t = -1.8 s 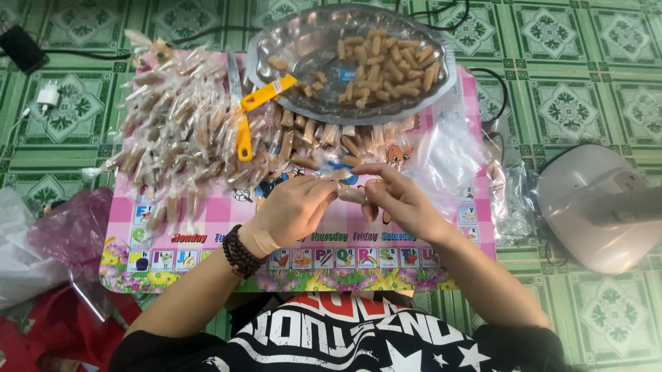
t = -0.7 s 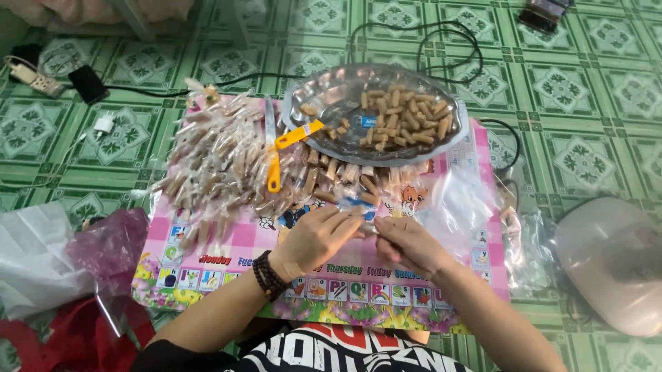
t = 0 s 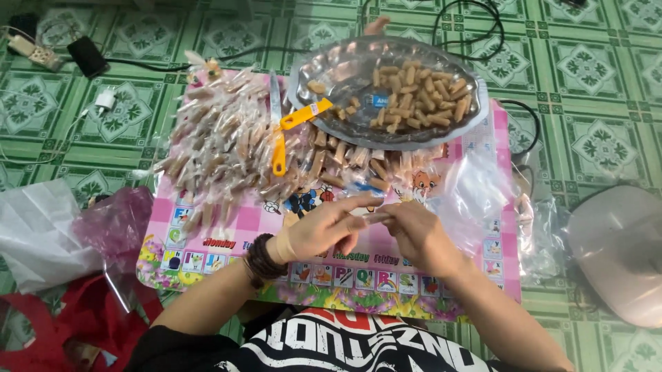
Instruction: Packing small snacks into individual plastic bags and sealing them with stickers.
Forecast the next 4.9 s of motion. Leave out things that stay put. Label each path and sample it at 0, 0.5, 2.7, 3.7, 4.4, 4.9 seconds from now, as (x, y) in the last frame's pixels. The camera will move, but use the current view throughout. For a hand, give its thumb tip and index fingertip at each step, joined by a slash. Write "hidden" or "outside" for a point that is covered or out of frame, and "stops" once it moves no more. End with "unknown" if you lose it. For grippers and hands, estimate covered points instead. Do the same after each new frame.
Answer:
small clear plastic wrapper: hidden hidden hidden (458, 174) (421, 176) (389, 214)
left hand: (364, 219)/(380, 205) (363, 230)/(370, 218) (243, 143)/(248, 126) (259, 150)/(271, 135) (338, 196)/(358, 182) (378, 230)/(383, 206)
right hand: (384, 215)/(373, 212) (384, 229)/(371, 237) outside (452, 171)/(464, 165) (441, 176)/(440, 176) (396, 191)/(401, 202)

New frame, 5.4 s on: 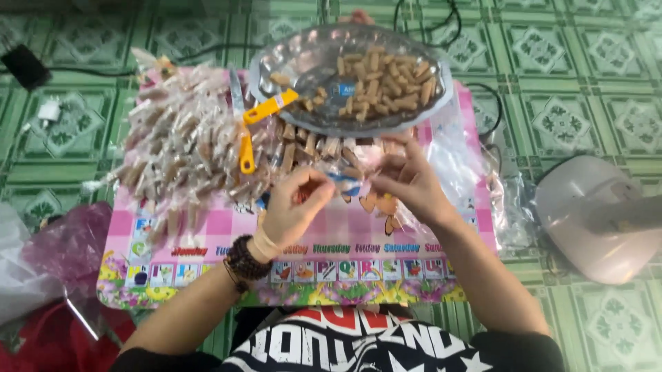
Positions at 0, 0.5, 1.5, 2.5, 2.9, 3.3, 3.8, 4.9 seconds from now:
small clear plastic wrapper: (354, 178) (346, 179) (401, 153) (362, 171) (360, 187) stops
brown snack stick: hidden hidden hidden (336, 180) (347, 189) stops
left hand: (335, 183)/(335, 188) (324, 178)/(333, 172) (335, 184)/(332, 179) (334, 183)/(331, 174) (339, 192)/(344, 181) (340, 193)/(338, 179) (332, 188)/(329, 215) (340, 197)/(332, 205)
right hand: (375, 181)/(385, 137) (374, 175)/(348, 164) (443, 135)/(427, 118) (358, 195)/(359, 149) (368, 180)/(354, 180) (363, 193)/(353, 183) (351, 201)/(346, 178) (350, 200)/(343, 180)

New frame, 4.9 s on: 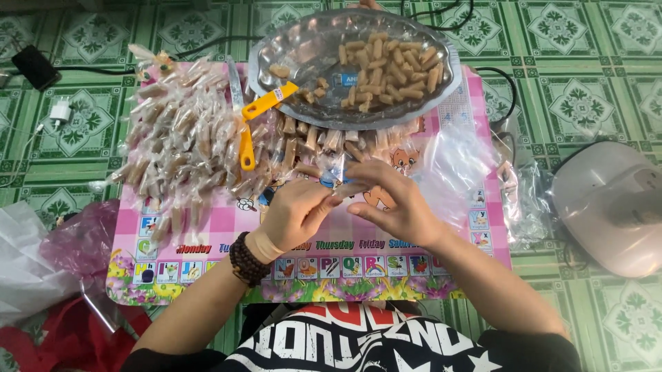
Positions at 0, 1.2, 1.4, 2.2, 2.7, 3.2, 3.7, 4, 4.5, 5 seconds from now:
small clear plastic wrapper: (360, 186) (387, 148) (386, 154) (376, 168) (375, 164) (384, 162) (374, 165) (368, 173) (357, 175) (354, 180)
brown snack stick: (344, 191) hidden hidden (322, 153) (341, 181) (324, 169) (329, 169) (355, 180) stops
left hand: (340, 196)/(333, 204) (276, 147)/(281, 151) (298, 156)/(309, 144) (309, 159)/(316, 153) (328, 187)/(331, 180) (312, 174)/(312, 163) (317, 176)/(316, 164) (344, 185)/(342, 171) (340, 187)/(319, 141) (333, 178)/(340, 169)
right hand: (352, 198)/(344, 178) (396, 143)/(395, 124) (381, 155)/(389, 132) (372, 182)/(371, 169) (376, 176)/(373, 167) (407, 145)/(401, 143) (399, 152)/(383, 128) (390, 163)/(382, 129) (375, 174)/(381, 138) (371, 174)/(379, 138)

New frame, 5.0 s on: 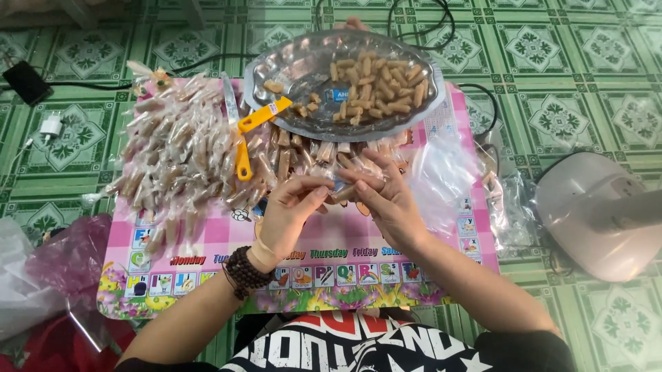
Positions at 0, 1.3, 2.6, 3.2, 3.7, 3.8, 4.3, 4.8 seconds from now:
small clear plastic wrapper: (343, 190) (336, 199) (334, 202) (334, 202) (331, 197) (331, 199) stops
brown snack stick: (342, 192) (337, 196) (334, 204) (335, 204) (331, 199) (332, 201) stops
left hand: (323, 189)/(330, 180) (326, 195)/(310, 168) (326, 209)/(336, 197) (328, 206)/(330, 203) (327, 207)/(324, 199) (331, 211)/(326, 203) (339, 234)/(329, 216) (327, 220)/(333, 209)
right hand: (360, 184)/(366, 151) (354, 194)/(360, 152) (349, 211)/(341, 209) (341, 222)/(338, 214) (349, 242)/(336, 209) (347, 238)/(338, 214) stops

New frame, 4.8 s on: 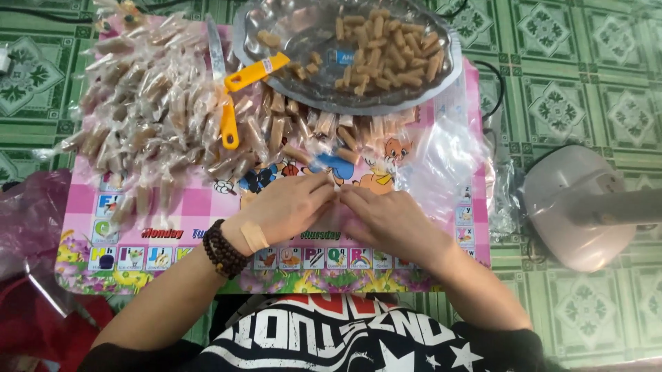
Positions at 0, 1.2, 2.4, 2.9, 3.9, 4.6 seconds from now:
right hand: (349, 223)/(341, 198) (352, 203)/(346, 192) (363, 201)/(355, 198) (352, 212)/(349, 203) (355, 198)/(350, 192) (356, 204)/(352, 197)

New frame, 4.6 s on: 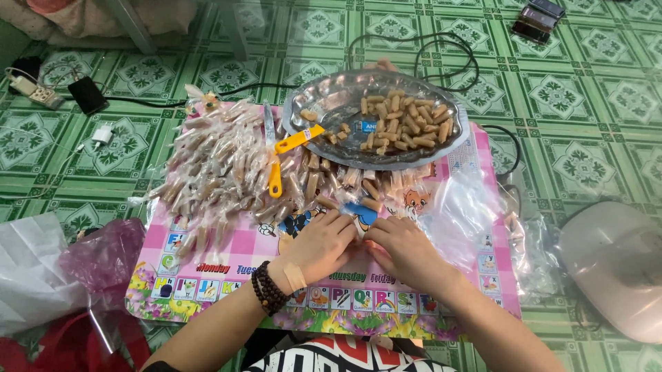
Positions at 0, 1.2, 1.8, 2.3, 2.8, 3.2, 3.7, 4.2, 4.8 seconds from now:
small clear plastic wrapper: (360, 228) (358, 225) (357, 223) (357, 225) (356, 223) (364, 237) (372, 242) (353, 228) (364, 234)
brown snack stick: hidden (358, 226) (357, 224) (362, 228) (357, 224) (364, 237) (372, 242) (355, 231) (364, 234)
left hand: (348, 247)/(353, 237) (354, 229)/(353, 227) (351, 224)/(355, 215) (342, 217)/(354, 206) (342, 216)/(356, 211) (357, 246)/(371, 204) (363, 248)/(376, 224) (342, 222)/(340, 246) (355, 230)/(365, 218)
right hand: (372, 251)/(368, 244) (370, 236)/(365, 229) (379, 229)/(363, 227) (376, 239)/(360, 217) (370, 220)/(360, 210) (379, 230)/(375, 240) (380, 234)/(390, 257) (366, 234)/(354, 221) (376, 232)/(370, 233)

